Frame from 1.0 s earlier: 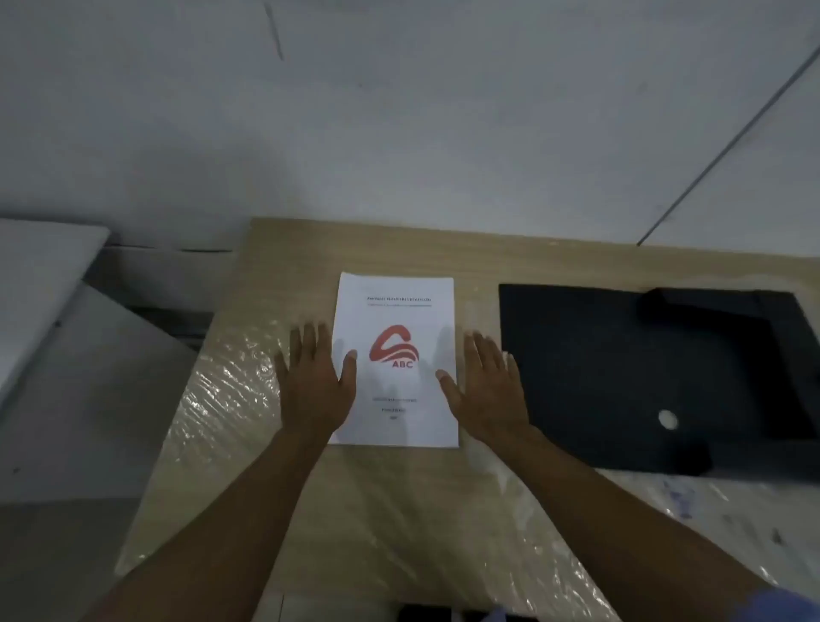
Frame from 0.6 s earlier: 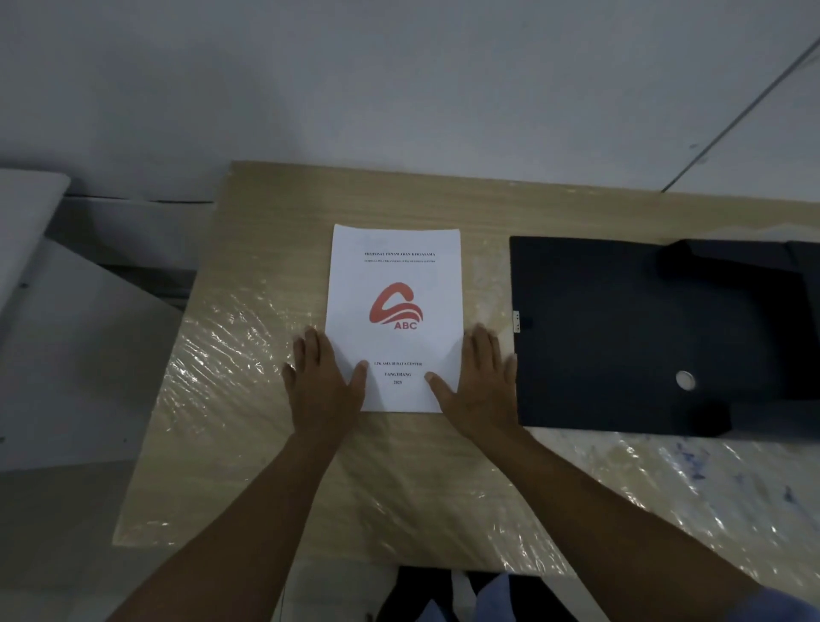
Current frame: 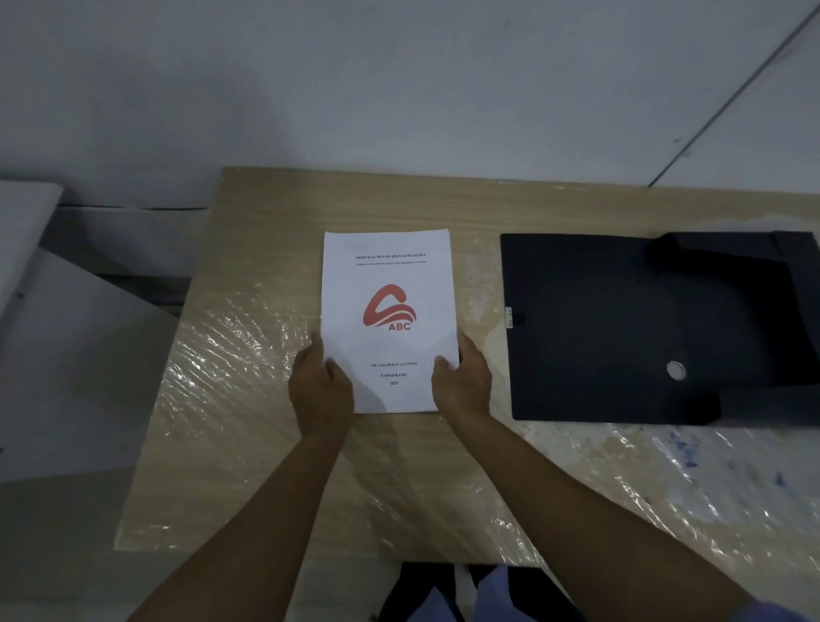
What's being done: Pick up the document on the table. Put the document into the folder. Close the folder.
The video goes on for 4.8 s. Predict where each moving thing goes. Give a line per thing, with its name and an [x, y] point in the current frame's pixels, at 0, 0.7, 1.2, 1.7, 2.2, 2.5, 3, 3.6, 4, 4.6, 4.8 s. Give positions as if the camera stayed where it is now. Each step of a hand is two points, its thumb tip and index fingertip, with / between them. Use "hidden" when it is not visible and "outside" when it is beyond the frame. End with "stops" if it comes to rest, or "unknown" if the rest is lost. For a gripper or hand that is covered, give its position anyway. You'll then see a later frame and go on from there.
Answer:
white document with red ABC logo: [389, 321] [507, 276] [613, 316] [641, 324] [623, 324] [663, 331] [697, 328] [740, 325] stops
black box folder: [666, 327] [666, 327] [666, 327] [666, 327] [666, 327] [666, 327] [666, 327] [666, 327] [666, 327] [697, 321] [768, 332]
left hand: [326, 362]/[310, 332] [432, 302]/[427, 276] [556, 330]/[546, 302] [591, 353]/[575, 328] [576, 357]/[562, 334] [623, 365]/[605, 339] [661, 365]/[643, 336] [698, 360]/[687, 340] [588, 351]/[532, 346] [607, 325]/[552, 330] [703, 321]/[674, 306]
right hand: [442, 357]/[447, 328] [582, 335]/[600, 296] [743, 393]/[773, 358] [796, 436]/outside [783, 431]/outside [779, 431]/outside [782, 429]/outside [788, 427]/outside [780, 429]/outside [785, 428]/outside [790, 427]/outside

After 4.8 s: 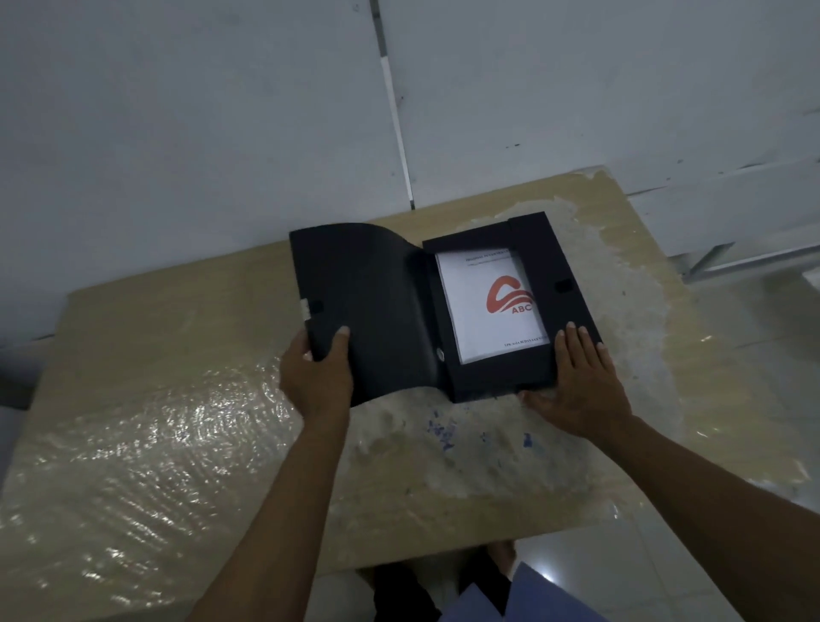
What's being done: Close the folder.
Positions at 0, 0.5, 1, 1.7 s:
black box folder: [439, 314] [501, 323] [506, 286] [505, 301]
left hand: [344, 324]/[328, 318] [526, 270]/[490, 224] [489, 337]/[472, 305] [488, 343]/[472, 314]
right hand: [521, 388]/[564, 336] [582, 289]/[581, 266] [558, 330]/[593, 282] [554, 343]/[573, 311]

